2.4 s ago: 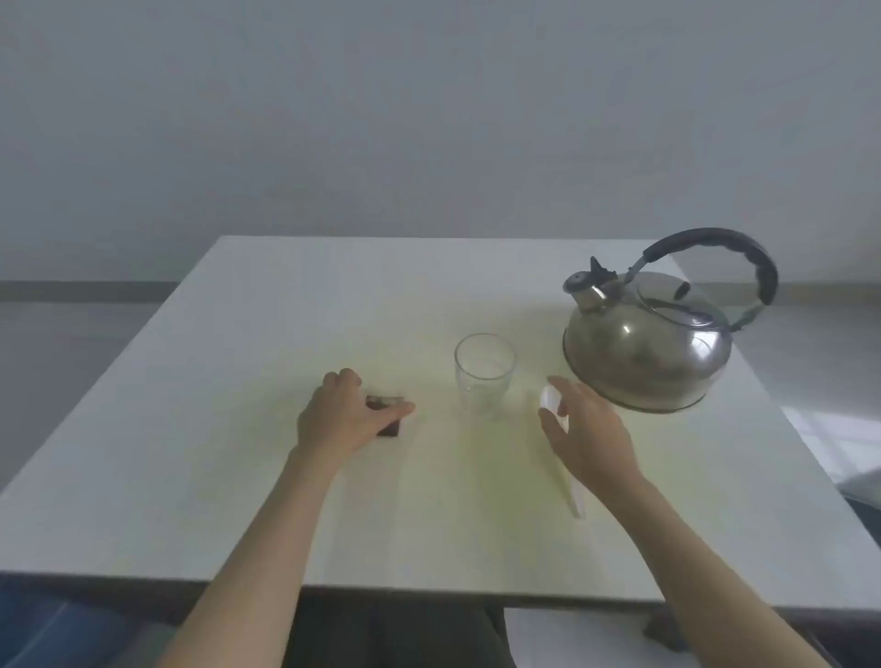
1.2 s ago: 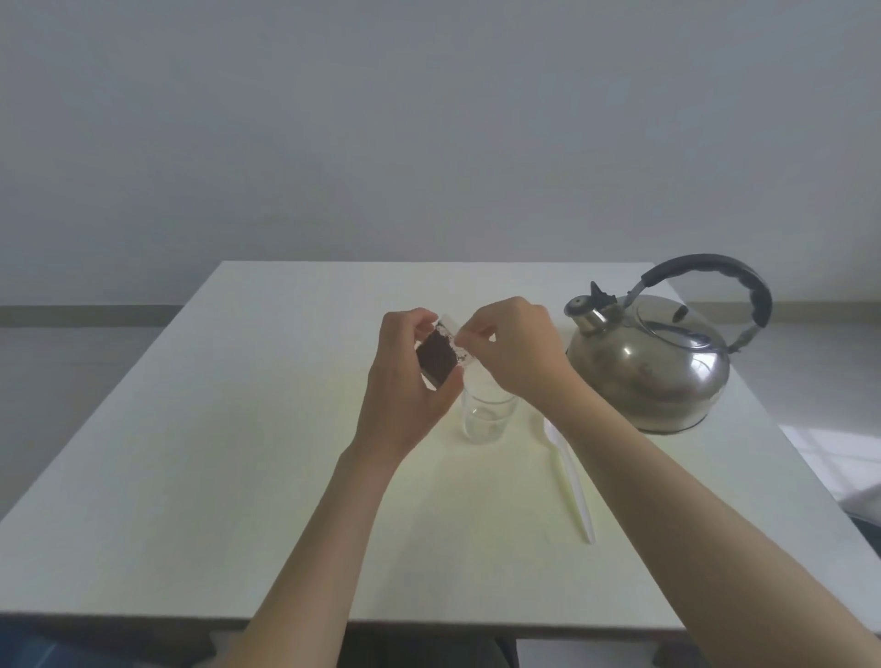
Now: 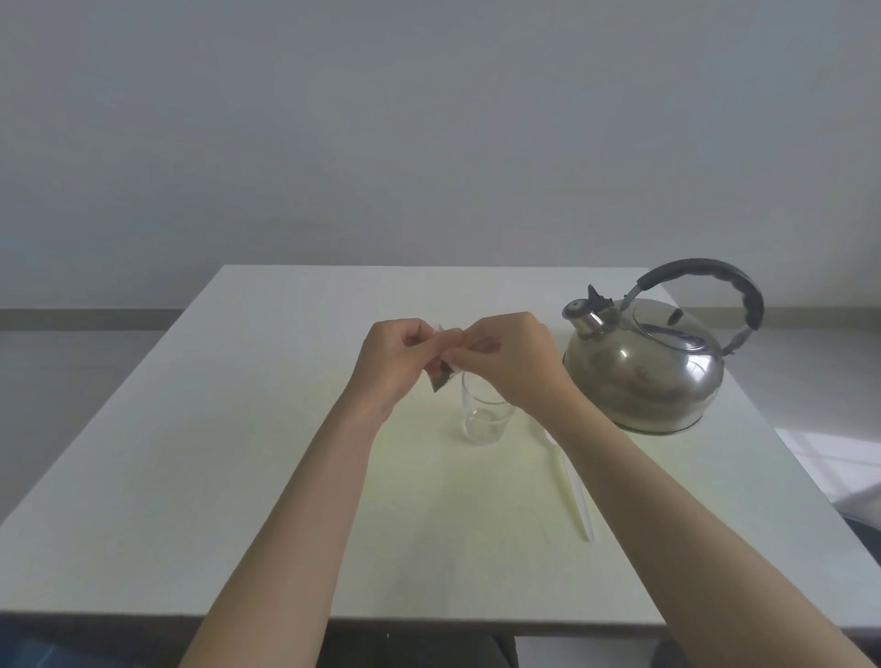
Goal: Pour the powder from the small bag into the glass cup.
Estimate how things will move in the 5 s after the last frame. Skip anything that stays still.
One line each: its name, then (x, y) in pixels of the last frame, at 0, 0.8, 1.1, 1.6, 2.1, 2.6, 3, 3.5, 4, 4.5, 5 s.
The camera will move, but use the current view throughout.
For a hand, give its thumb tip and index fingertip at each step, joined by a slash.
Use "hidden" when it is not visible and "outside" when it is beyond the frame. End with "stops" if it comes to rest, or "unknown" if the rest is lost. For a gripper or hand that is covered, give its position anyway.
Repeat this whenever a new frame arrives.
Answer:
small clear plastic bag: (443, 365) (457, 360) (457, 361) (458, 327) (459, 324) (453, 325) (454, 334) (461, 351) (468, 357) (476, 365) (481, 364)
white plastic spoon: (573, 479) (573, 479) (573, 479) (573, 479) (573, 479) (573, 479) (568, 462) (553, 357) (544, 371) (548, 379) (558, 373)
left hand: (459, 329)/(442, 358) (455, 335)/(459, 350) (464, 333)/(450, 352) (467, 319)/(452, 300) (505, 335)/(472, 300) (492, 346)/(468, 311) (485, 356)/(467, 318) (484, 380)/(483, 340) (488, 388)/(495, 347) (483, 388)/(486, 358) (485, 384)/(500, 352)
right hand: (448, 354)/(450, 355) (475, 335)/(474, 345) (483, 327)/(484, 339) (483, 319)/(493, 329) (487, 321)/(497, 335) (551, 358)/(566, 374) (565, 473)/(579, 468) (549, 372)/(538, 348) (542, 380)/(533, 354) (552, 391)/(543, 374) (566, 390)/(560, 365)

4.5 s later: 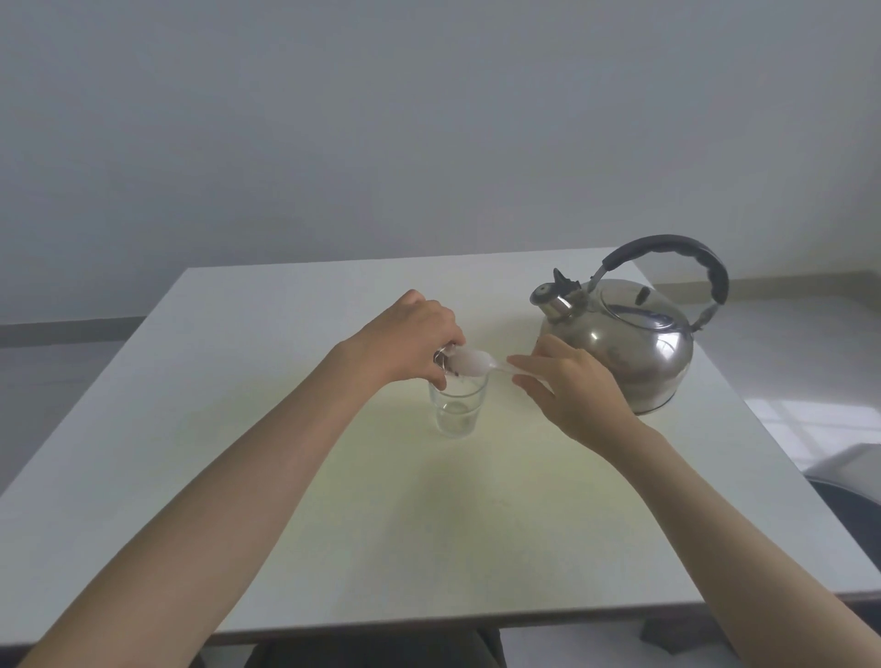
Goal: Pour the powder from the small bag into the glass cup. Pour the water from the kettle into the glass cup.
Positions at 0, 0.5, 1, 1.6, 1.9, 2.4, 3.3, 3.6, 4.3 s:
small clear plastic bag: (442, 358) (448, 357) (452, 359) (453, 361) (451, 360) (415, 335) (368, 392) (377, 385) (381, 416)
white plastic spoon: (507, 369) (516, 363) (515, 364) (515, 367) (513, 365) (481, 353) (472, 356) (501, 355) (557, 422)
left hand: (449, 381)/(452, 350) (451, 377)/(466, 343) (442, 364)/(462, 340) (420, 367)/(466, 342) (439, 355)/(490, 317) (446, 363)/(436, 294) (406, 410)/(392, 368) (416, 404)/(401, 360) (410, 430)/(377, 409)
right hand: (519, 380)/(510, 362) (533, 377)/(526, 353) (532, 378)/(527, 356) (530, 376)/(531, 360) (527, 374)/(527, 361) (505, 347)/(504, 360) (489, 337)/(488, 349) (516, 343)/(510, 346) (571, 422)/(562, 422)

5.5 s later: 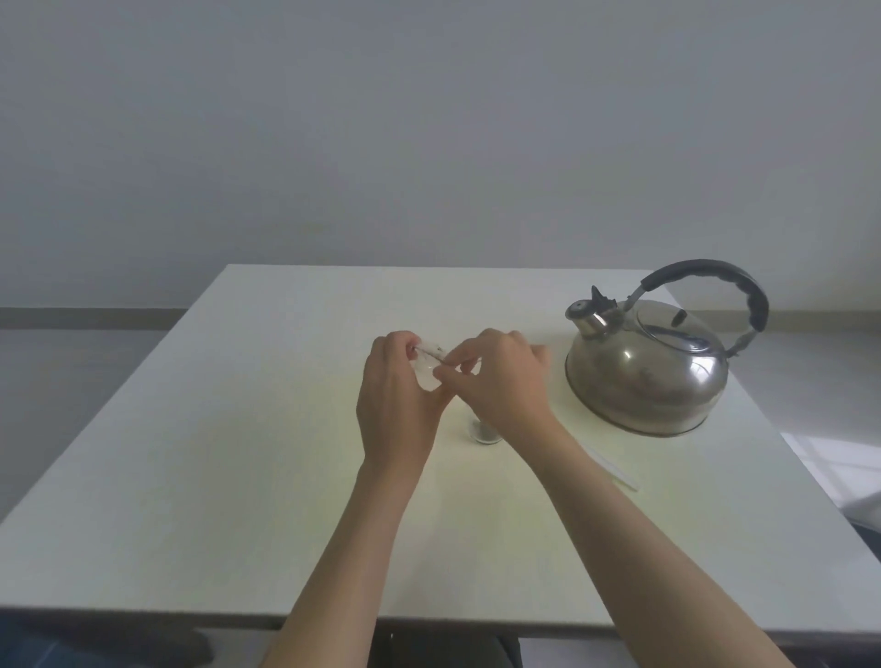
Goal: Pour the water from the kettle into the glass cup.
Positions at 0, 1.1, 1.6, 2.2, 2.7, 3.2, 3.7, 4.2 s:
small clear plastic bag: (428, 365) (473, 378) (440, 373) (385, 435) (390, 443) stops
steel kettle with black handle: (647, 368) (647, 368) (647, 368) (647, 366) (647, 368) (649, 366) (655, 361) (652, 402)
left hand: (463, 365)/(421, 345) (473, 355)/(469, 356) (438, 355)/(434, 355) (382, 422)/(378, 414) (460, 304)/(464, 303) (571, 277)/(584, 259) (578, 269)/(589, 246) (566, 314)/(575, 308)
right hand: (440, 354)/(441, 357) (485, 358)/(485, 359) (509, 331)/(506, 319) (729, 277)/(737, 267) (714, 270)/(729, 303) (730, 273)/(739, 306) (754, 228)/(763, 264) (706, 263)/(735, 295)

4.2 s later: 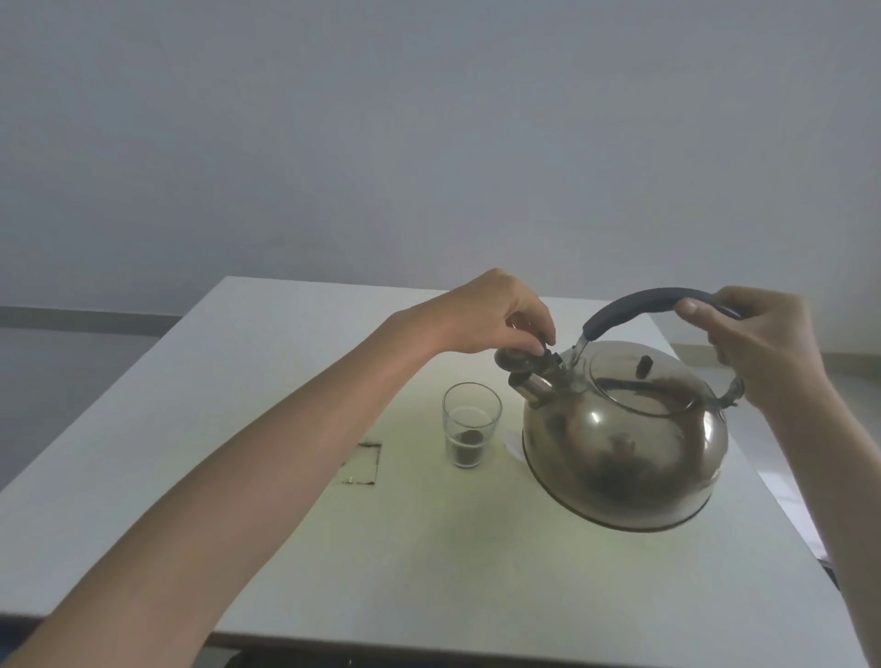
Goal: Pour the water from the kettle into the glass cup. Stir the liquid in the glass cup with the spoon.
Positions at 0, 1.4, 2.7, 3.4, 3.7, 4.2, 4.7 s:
steel kettle with black handle: (624, 435) (605, 436) (644, 408) (661, 422) (659, 424) (652, 426) (652, 425)
left hand: (541, 344)/(550, 339) (515, 350)/(524, 345) (495, 312)/(508, 298) (378, 388)/(389, 375) (387, 404)/(400, 387) (429, 443)/(434, 393) (474, 443)/(458, 383)
right hand: (676, 301)/(704, 334) (636, 297)/(669, 325) (760, 298)/(762, 334) (750, 334)/(767, 389) (743, 338)/(760, 389) (732, 338)/(748, 384) (694, 368)/(732, 347)

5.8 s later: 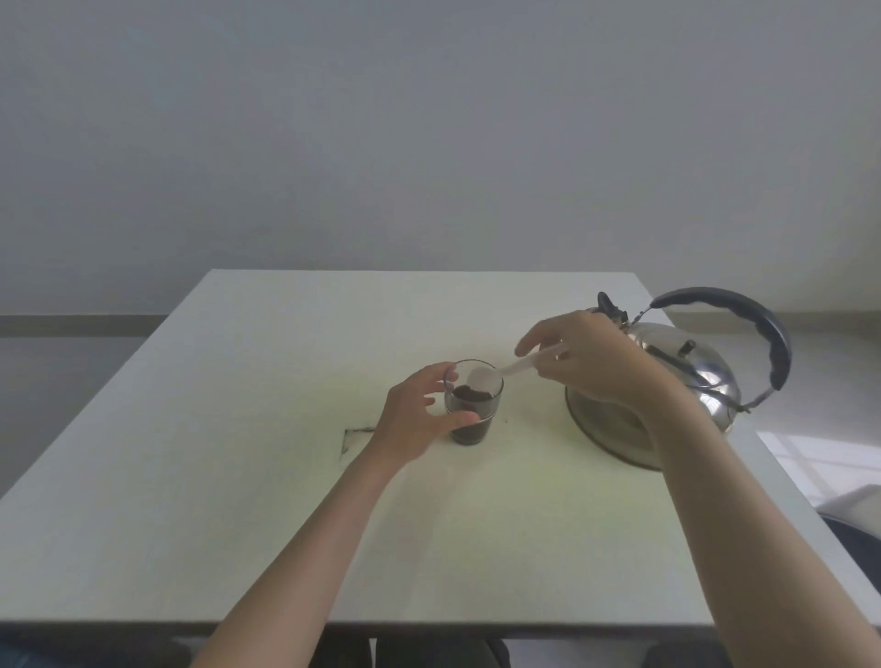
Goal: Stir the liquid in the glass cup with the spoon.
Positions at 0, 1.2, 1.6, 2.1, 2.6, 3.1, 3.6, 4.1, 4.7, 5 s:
white plastic spoon: (526, 362) (474, 371) (471, 370) (468, 374) (470, 377) (475, 376) (477, 376) (477, 377) (472, 376) (494, 365)
right hand: (541, 355)/(516, 355) (476, 344)/(471, 367) (474, 344)/(471, 366) (468, 355)/(465, 375) (472, 358)/(469, 374) (478, 362)/(474, 374) (479, 357)/(479, 375) (477, 358)/(476, 376) (474, 354)/(472, 372) (498, 339)/(494, 360)

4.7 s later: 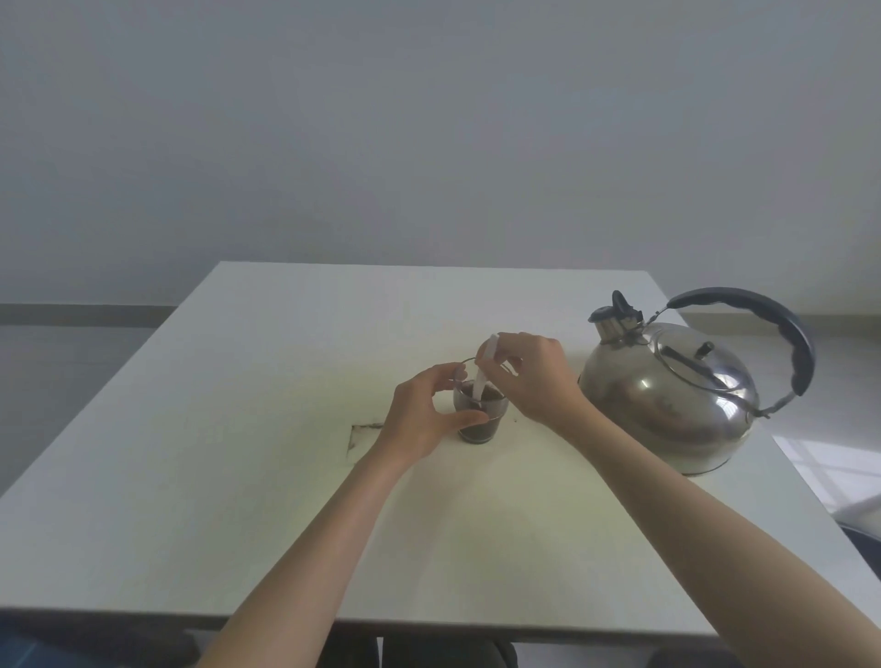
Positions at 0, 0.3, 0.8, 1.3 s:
white plastic spoon: (483, 373) (506, 362) (492, 364) (495, 371)
right hand: (486, 351)/(483, 369) (510, 337)/(505, 358) (497, 336)/(492, 353) (500, 353)/(492, 353)

